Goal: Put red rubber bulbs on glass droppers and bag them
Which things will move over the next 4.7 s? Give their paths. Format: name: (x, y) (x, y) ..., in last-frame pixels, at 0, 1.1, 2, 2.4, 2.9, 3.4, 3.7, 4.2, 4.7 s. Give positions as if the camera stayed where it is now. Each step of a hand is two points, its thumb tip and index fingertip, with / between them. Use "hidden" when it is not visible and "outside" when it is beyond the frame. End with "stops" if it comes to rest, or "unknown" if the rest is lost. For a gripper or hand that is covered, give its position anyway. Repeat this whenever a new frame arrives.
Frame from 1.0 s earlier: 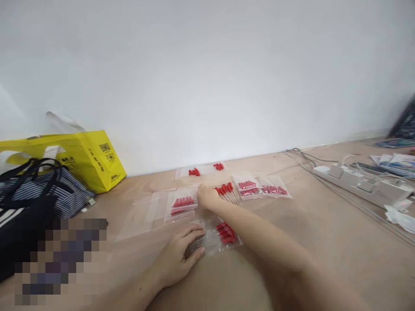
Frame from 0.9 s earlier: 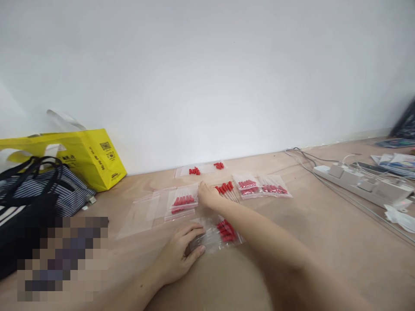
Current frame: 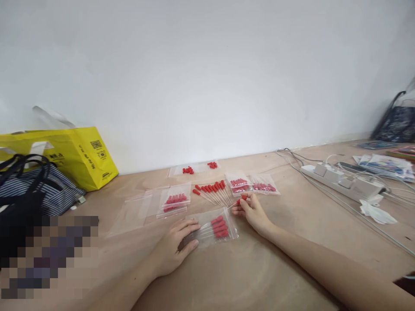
clear zip bag of red-bulb droppers: (214, 229) (213, 229) (214, 233) (214, 230) (214, 237) (216, 244) (212, 234) (209, 237) (205, 235)
glass dropper with red bulb: (239, 203) (218, 213) hidden hidden hidden hidden hidden hidden hidden
left hand: (196, 241)/(202, 229) (195, 242)/(200, 224) (195, 241)/(200, 224) (195, 244)/(200, 225) (194, 240)/(199, 225) (193, 238)/(198, 225) (193, 234)/(196, 226) (208, 259)/(209, 229) (206, 244)/(214, 230)
right hand: (238, 198)/(242, 196) (221, 214)/(220, 213) (224, 221)/(226, 218) (221, 218)/(220, 216) (227, 231)/(226, 225) (232, 238)/(230, 231) (222, 231)/(227, 226) (224, 237)/(224, 233) (225, 240)/(225, 240)

